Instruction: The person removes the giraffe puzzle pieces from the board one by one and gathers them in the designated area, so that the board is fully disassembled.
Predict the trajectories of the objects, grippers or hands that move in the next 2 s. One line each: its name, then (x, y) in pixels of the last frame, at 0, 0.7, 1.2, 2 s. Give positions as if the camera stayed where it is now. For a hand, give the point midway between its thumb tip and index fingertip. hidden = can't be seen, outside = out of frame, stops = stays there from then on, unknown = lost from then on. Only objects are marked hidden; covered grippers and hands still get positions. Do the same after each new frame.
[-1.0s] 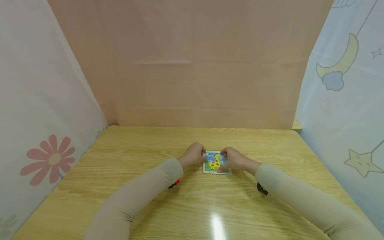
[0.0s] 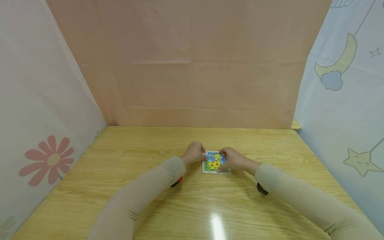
blue sky corner puzzle piece: (209, 155) (210, 155) (210, 153) (192, 142)
left hand: (209, 158) (210, 156) (208, 153) (192, 141)

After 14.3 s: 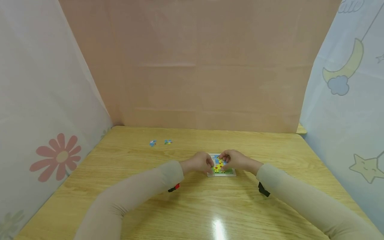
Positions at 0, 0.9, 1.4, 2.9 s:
green grass corner puzzle piece: (214, 170) (212, 168) (212, 160) (201, 141)
left hand: (216, 173) (216, 171) (216, 168) (202, 141)

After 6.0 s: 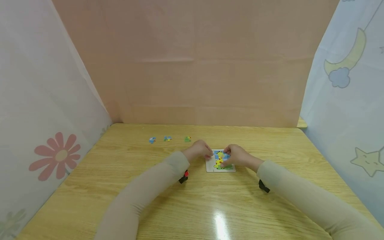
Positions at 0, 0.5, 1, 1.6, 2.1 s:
giraffe head puzzle piece: (220, 154) (220, 154) (220, 153) (218, 152) (215, 147)
left hand: (216, 156) (215, 157) (217, 155) (217, 152) (214, 147)

